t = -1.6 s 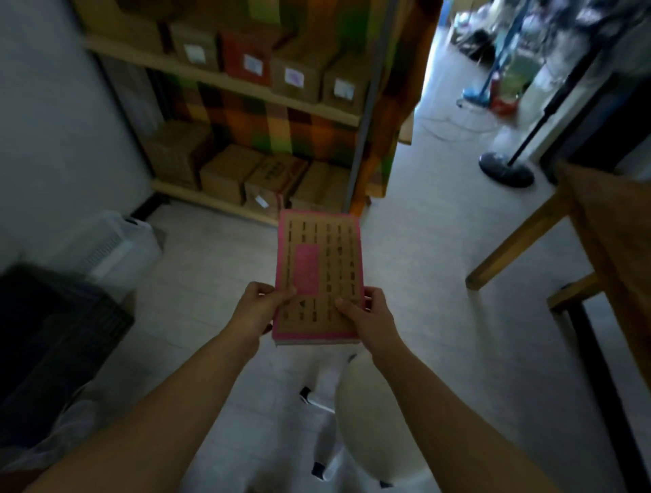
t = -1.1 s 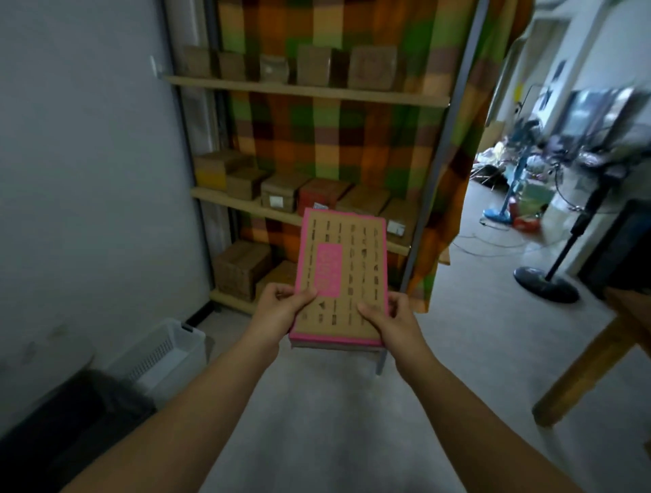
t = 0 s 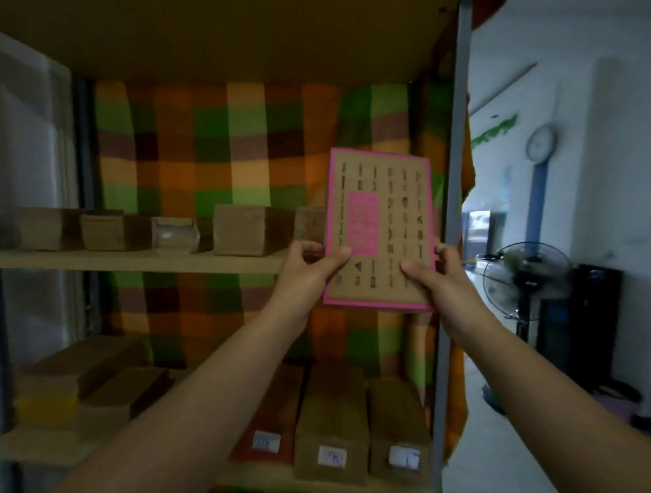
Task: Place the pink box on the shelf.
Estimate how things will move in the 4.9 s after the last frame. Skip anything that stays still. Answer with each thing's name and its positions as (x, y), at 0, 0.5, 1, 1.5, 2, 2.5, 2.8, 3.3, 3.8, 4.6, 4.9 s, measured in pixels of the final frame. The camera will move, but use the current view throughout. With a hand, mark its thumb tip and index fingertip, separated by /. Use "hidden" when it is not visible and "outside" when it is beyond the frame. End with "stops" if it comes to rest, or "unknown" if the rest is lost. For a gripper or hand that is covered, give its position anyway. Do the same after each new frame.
pink and brown box: (379, 230) (384, 188) (390, 199) (408, 198) (405, 200) (401, 195) (399, 197) (406, 189) (405, 192) (408, 195) (410, 207)
left hand: (349, 244)/(330, 246) (356, 209)/(348, 207) (378, 188)/(356, 180) (397, 198)/(368, 174) (418, 214)/(373, 174) (407, 200)/(390, 172) (395, 200)/(384, 175) (390, 192)/(377, 180) (384, 221)/(368, 191) (385, 206)/(382, 191) (399, 202)/(392, 186)
right hand: (399, 262)/(415, 244) (397, 221)/(413, 199) (412, 238)/(420, 205) (415, 206)/(447, 181) (422, 212)/(429, 195) (422, 203)/(418, 191) (404, 211)/(447, 179) (407, 218)/(434, 194) (417, 238)/(441, 193) (424, 236)/(443, 197) (426, 231)/(448, 198)

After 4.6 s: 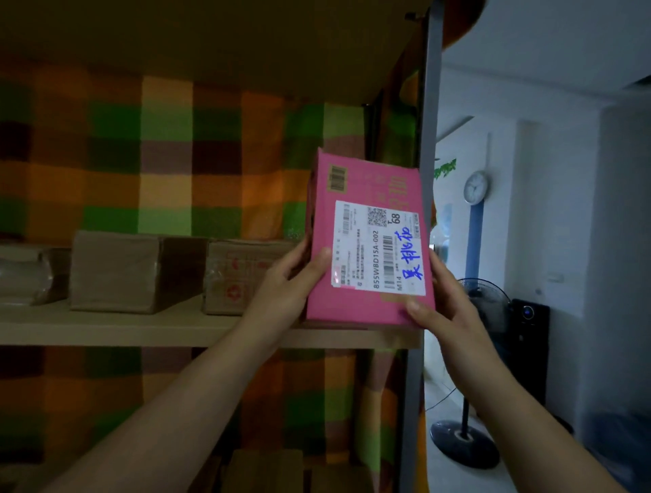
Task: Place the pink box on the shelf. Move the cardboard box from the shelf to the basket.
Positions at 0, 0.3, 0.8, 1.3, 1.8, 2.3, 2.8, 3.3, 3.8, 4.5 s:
pink and brown box: (370, 240) (372, 255) (375, 257) (363, 288) stops
cardboard box with red dots: (249, 276) (249, 276) (249, 276) (249, 276) (249, 276) (248, 277) (233, 248) (209, 209) (211, 213) (205, 213)
left hand: (336, 256)/(332, 229) (358, 250)/(347, 224) (342, 262)/(340, 239) (325, 275)/(316, 273) (251, 247)/(226, 227) (213, 213)/(226, 250) (207, 241)/(221, 247) (179, 235)/(178, 245) (165, 250)/(161, 238) (192, 261)/(190, 226)
right hand: (396, 307)/(417, 243) (394, 293)/(421, 245) (394, 280)/(411, 240) (378, 292)/(404, 253) (306, 268)/(326, 229) (267, 258)/(298, 248) (270, 233)/(276, 248) (271, 256)/(267, 261) (235, 260)/(269, 242) (228, 261)/(250, 227)

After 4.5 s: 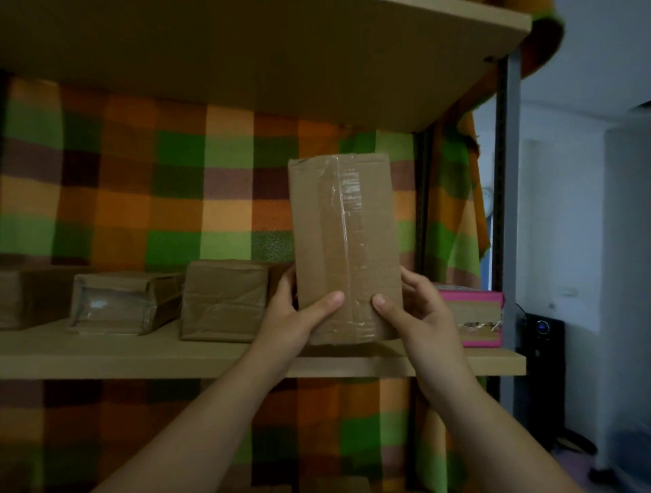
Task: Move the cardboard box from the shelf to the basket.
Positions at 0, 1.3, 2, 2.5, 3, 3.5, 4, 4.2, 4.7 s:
cardboard box with red dots: (346, 249) (338, 262) (359, 247) (354, 260) (353, 307) (352, 307) (364, 307) stops
left hand: (346, 296)/(309, 258) (301, 294)/(287, 285) (308, 302)/(297, 260) (294, 267)/(311, 263) (312, 266)/(323, 283) (308, 273)/(303, 279) (187, 259)/(178, 260) (183, 258)/(170, 252) (166, 234)/(197, 272)
right hand: (373, 295)/(386, 261) (368, 305)/(391, 259) (373, 324)/(415, 251) (391, 273)/(399, 258) (378, 253)/(381, 279) (375, 254)/(391, 263) (251, 262)/(278, 233) (233, 264)/(270, 243) (233, 261)/(253, 280)

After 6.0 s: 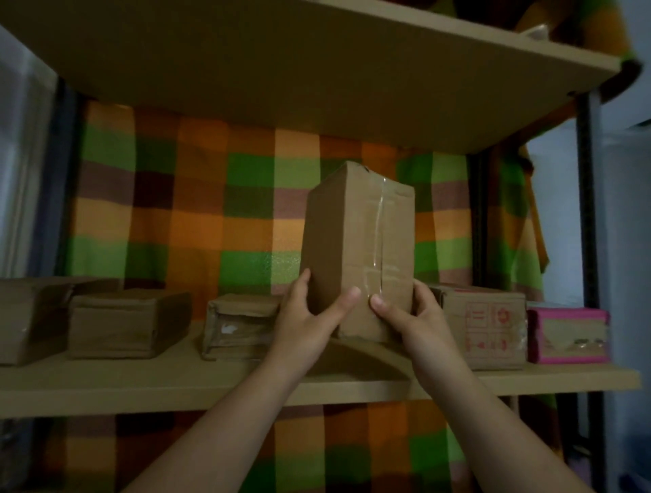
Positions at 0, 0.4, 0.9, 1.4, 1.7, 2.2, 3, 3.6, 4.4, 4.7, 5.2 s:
plain cardboard box with shipping label: (358, 252) (351, 259) (343, 268) (366, 275) (354, 277) (353, 282) (305, 284) hidden hidden hidden hidden
left hand: (366, 285)/(315, 261) (348, 305)/(310, 273) (326, 310)/(314, 291) (368, 310)/(314, 267) (321, 293)/(315, 283) (316, 298)/(317, 289) (267, 320)/(237, 302) unknown
right hand: (367, 298)/(386, 274) (370, 300)/(382, 271) (386, 301)/(381, 274) (358, 312)/(407, 271) (372, 311)/(387, 276) (378, 308)/(386, 272) (358, 340)/(357, 286) unknown

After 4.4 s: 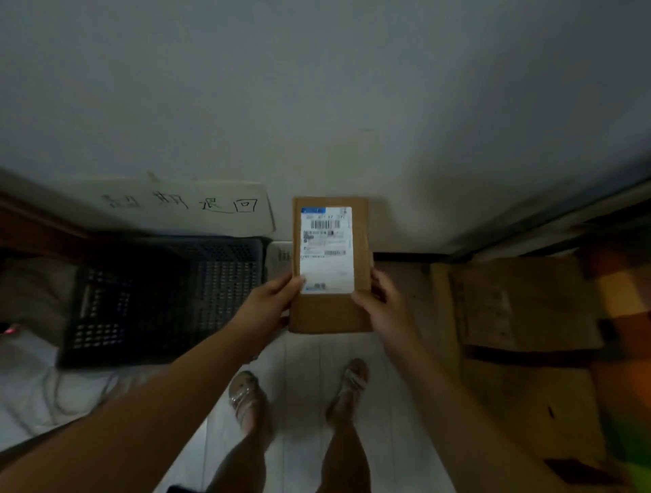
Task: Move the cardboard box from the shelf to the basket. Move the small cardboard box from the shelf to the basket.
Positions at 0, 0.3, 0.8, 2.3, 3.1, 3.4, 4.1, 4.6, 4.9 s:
plain cardboard box with shipping label: (331, 264) (308, 263) (296, 283) hidden hidden hidden hidden hidden hidden
left hand: (304, 276)/(310, 269) (288, 269)/(291, 263) (291, 289)/(280, 289) unknown
right hand: (350, 286)/(360, 261) (320, 276)/(326, 263) (303, 289)/(307, 284) unknown

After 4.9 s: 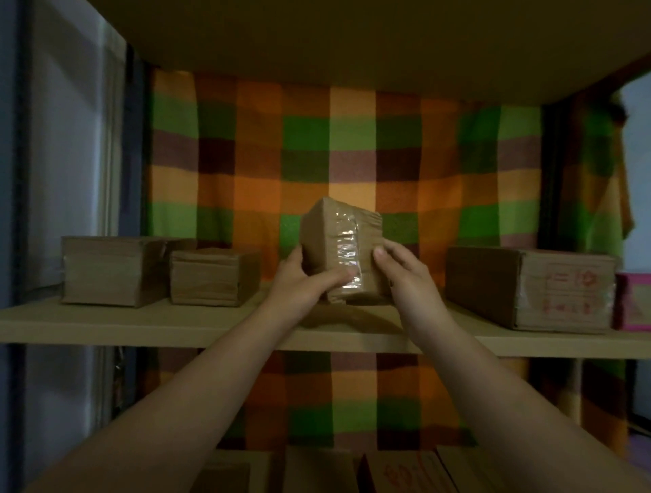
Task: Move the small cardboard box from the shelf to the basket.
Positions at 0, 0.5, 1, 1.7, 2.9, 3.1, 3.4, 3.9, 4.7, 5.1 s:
small taped cardboard box: (345, 251) (354, 253) (355, 263) (353, 262) (337, 274) (244, 370) outside hidden hidden hidden
left hand: (358, 269)/(322, 240) (348, 274)/(314, 231) (337, 266)/(328, 245) (328, 255)/(335, 258) (300, 285)/(302, 256) (197, 411)/(205, 353) outside unknown
right hand: (373, 246)/(365, 236) (352, 264)/(384, 227) (376, 272)/(391, 242) (378, 264)/(385, 239) (369, 280)/(391, 239) (286, 369)/(301, 315) outside unknown

